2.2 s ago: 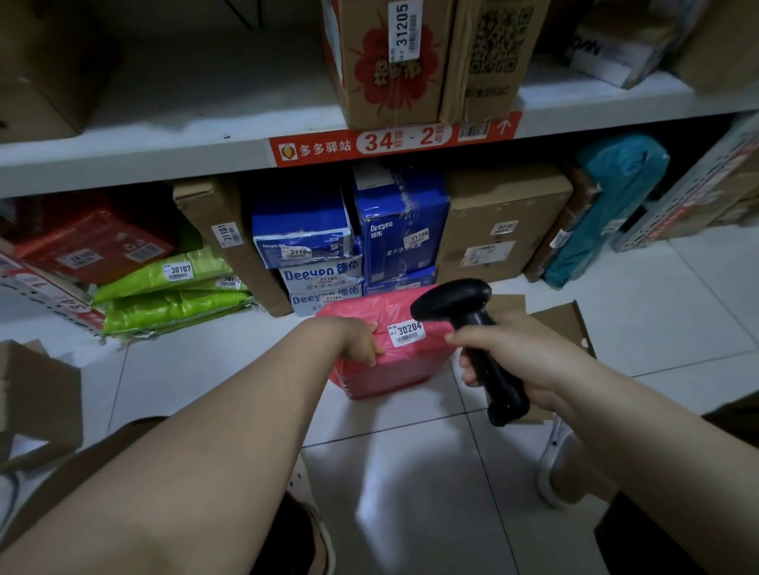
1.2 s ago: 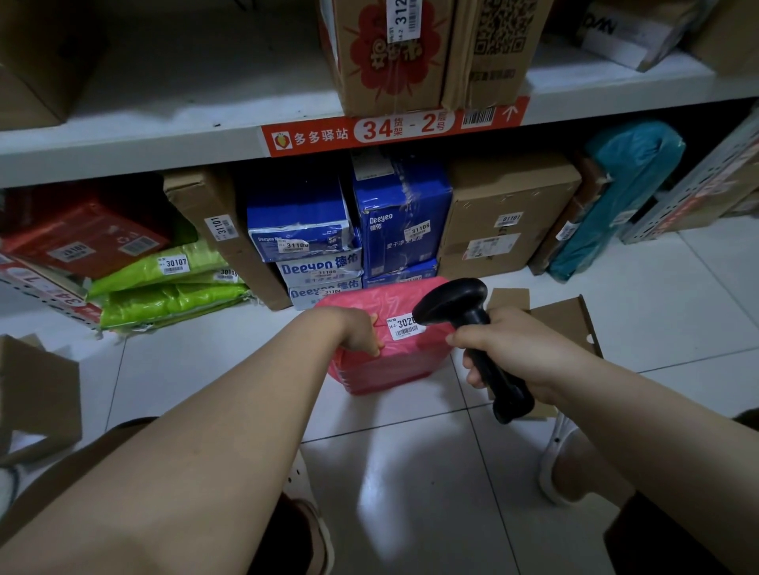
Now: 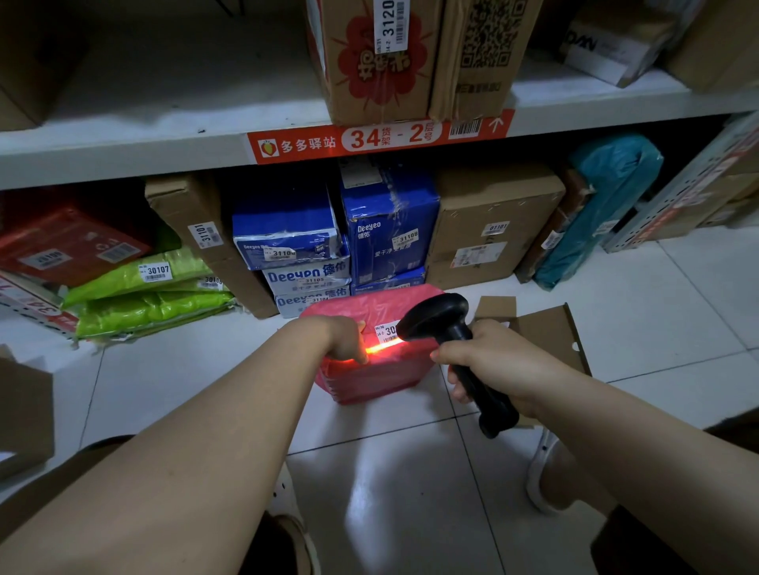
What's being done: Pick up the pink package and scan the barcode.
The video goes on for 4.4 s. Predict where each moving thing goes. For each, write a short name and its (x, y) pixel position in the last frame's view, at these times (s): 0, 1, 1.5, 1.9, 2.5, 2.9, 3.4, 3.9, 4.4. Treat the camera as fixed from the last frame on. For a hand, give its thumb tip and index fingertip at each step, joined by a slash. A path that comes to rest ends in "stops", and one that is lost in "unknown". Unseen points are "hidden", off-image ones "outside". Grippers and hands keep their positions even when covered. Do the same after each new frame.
pink plastic-wrapped package: (376, 345) (376, 346) (379, 346) (378, 346) (372, 347) (299, 351) (290, 346) (318, 342) (315, 340)
black barcode scanner: (458, 352) (460, 345) (459, 329) (463, 301) (449, 301) (383, 311) (396, 330) (413, 355) (411, 353)
left hand: (366, 356)/(351, 336) (367, 355)/(366, 328) (366, 358)/(364, 328) (359, 368)/(362, 340) (366, 354)/(365, 335) (370, 368)/(363, 291) (329, 361)/(338, 298) (312, 360)/(334, 301) (323, 342)/(338, 264)
right hand: (433, 357)/(444, 363) (435, 350)/(441, 360) (435, 341)/(443, 341) (445, 317)/(452, 309) (441, 319)/(442, 313) (370, 331)/(372, 317) (374, 336)/(383, 329) (394, 352)/(403, 349) (395, 350)/(397, 349)

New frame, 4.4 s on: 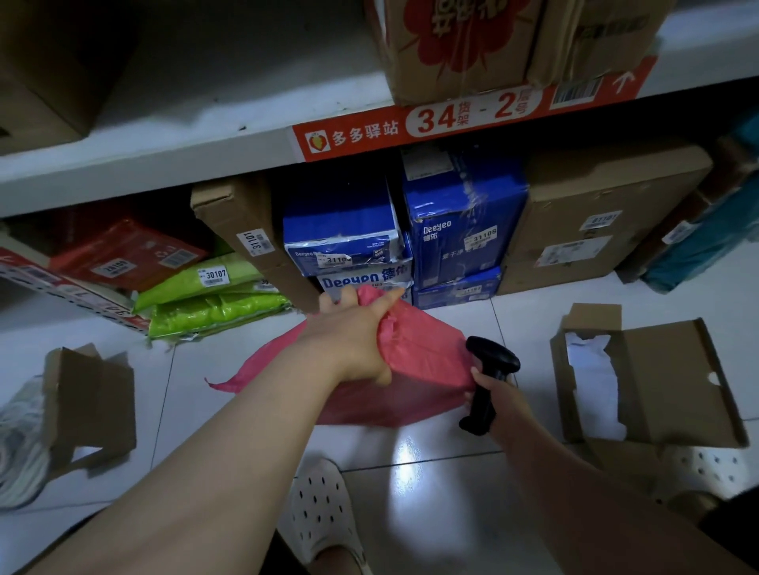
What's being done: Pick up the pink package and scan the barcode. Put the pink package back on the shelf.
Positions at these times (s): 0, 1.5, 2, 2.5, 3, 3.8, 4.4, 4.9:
pink plastic-wrapped package: (374, 365) hidden hidden hidden hidden outside outside outside
black barcode scanner: (486, 379) hidden hidden hidden hidden (437, 52) (417, 64) (495, 22)

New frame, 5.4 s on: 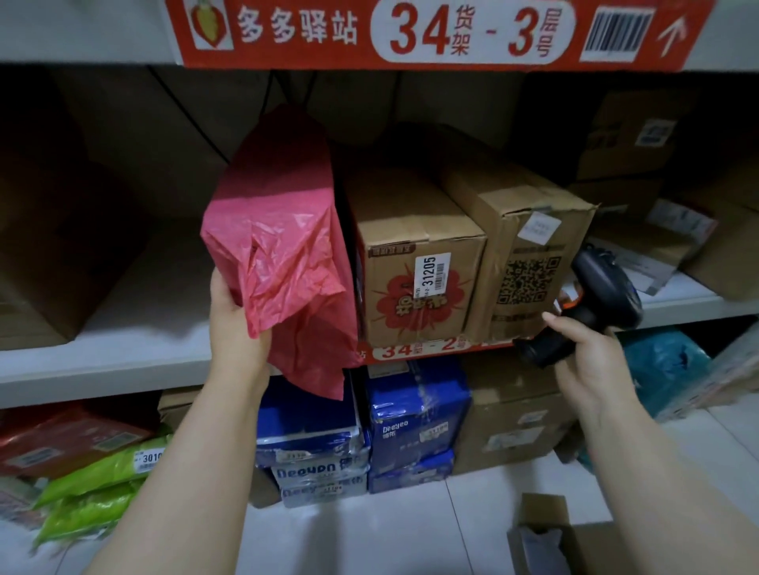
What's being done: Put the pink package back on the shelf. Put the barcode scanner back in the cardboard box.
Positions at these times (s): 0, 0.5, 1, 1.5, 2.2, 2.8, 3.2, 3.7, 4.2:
pink plastic-wrapped package: (285, 243) (290, 245) (287, 245) (359, 372) stops
black barcode scanner: (589, 306) (571, 308) (584, 335) (605, 443) outside outside outside outside outside
left hand: (266, 266)/(241, 246) (282, 279)/(261, 251) (272, 326)/(252, 289) (458, 472)/(455, 443) outside outside outside outside/(588, 572) outside/(589, 572)
right hand: (542, 316)/(561, 287) (520, 319)/(531, 293) (537, 352)/(550, 321) (564, 471)/(567, 452) outside outside outside outside outside

